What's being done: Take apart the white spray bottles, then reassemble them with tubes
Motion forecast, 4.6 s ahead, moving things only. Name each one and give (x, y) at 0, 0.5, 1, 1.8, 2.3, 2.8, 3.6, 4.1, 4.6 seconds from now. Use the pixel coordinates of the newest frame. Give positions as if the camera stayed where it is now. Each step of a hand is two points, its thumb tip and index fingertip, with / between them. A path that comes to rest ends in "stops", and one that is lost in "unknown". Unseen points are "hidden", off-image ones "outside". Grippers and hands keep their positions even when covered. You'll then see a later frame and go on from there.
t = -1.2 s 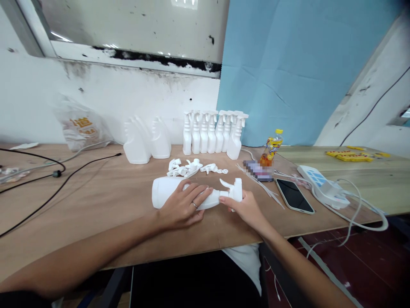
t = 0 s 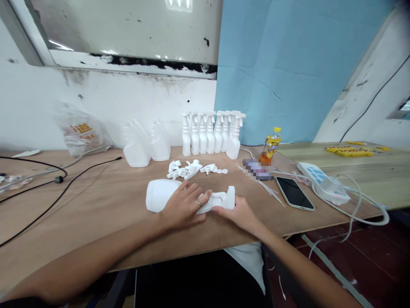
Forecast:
white spray bottle: (187, 198) (226, 180) (222, 137) (228, 135) (231, 136) (229, 141) stops
white trigger spray head: (208, 169) (208, 169) (208, 169) (208, 169) (208, 169) (211, 170) (223, 205) (222, 205) (219, 201)
thin translucent dip tube: hidden hidden hidden hidden hidden (269, 160) (263, 161) (245, 191) (245, 191)
left hand: (204, 209)/(213, 190) (202, 185)/(212, 169) (226, 144)/(218, 138) (236, 145)/(223, 140) (240, 147)/(228, 141) (214, 175)/(213, 168) (222, 206)/(226, 199) (221, 207)/(226, 198) (219, 202)/(223, 197)
right hand: (213, 208)/(214, 202) (250, 179)/(251, 168) unknown

